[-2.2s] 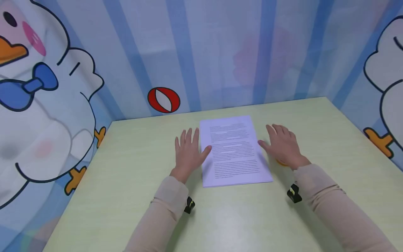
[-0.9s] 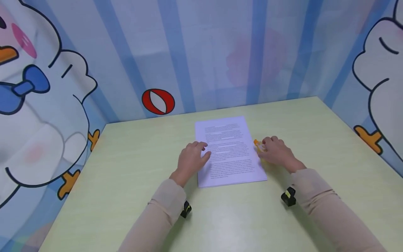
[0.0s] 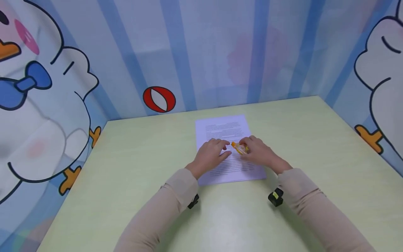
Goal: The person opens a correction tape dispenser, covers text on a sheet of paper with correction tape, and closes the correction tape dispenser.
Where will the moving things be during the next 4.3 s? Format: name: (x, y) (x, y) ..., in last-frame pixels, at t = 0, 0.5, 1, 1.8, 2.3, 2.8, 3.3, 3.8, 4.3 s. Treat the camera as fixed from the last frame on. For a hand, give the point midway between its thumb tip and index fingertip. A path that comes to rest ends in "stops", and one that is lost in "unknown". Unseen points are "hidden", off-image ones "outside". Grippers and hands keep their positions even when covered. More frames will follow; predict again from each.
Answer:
yellow and clear correction tape dispenser: (241, 148) (238, 150) (237, 151) (236, 150) (240, 146) (245, 141) (234, 147) (223, 153) (220, 154)
left hand: (227, 147) (226, 147) (225, 148) (227, 151) (222, 156) (221, 169) stops
right hand: (237, 148) (234, 150) (234, 150) (232, 149) (235, 146) (241, 138) (231, 144) (220, 151) (217, 152)

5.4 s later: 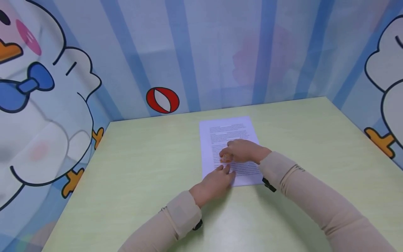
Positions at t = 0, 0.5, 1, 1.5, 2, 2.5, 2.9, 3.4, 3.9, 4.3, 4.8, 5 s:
yellow and clear correction tape dispenser: (226, 157) (225, 157) (224, 157) (226, 158) (225, 157) (225, 157) (224, 158) (226, 158) (231, 157) (235, 156) (238, 156) (238, 154)
right hand: (223, 156) (223, 153) (222, 155) (222, 157) (223, 153) (223, 154) (222, 156) (222, 157) (227, 156) (231, 155) (234, 155) (235, 151)

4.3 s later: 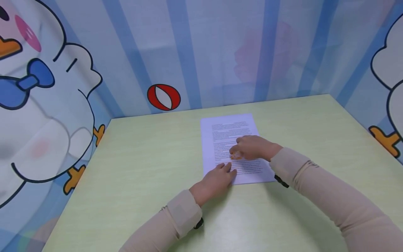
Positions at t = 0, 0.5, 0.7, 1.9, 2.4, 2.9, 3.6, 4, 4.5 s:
yellow and clear correction tape dispenser: (236, 155) (239, 154) (239, 153) (240, 144) (238, 146) (238, 146) (243, 150) (243, 151) (271, 139)
left hand: (231, 172) (231, 172) (230, 173) (232, 154) (231, 151) (228, 151) stops
right hand: (232, 153) (235, 153) (236, 150) (234, 142) (234, 141) (234, 147) (239, 148) (240, 149) (266, 142)

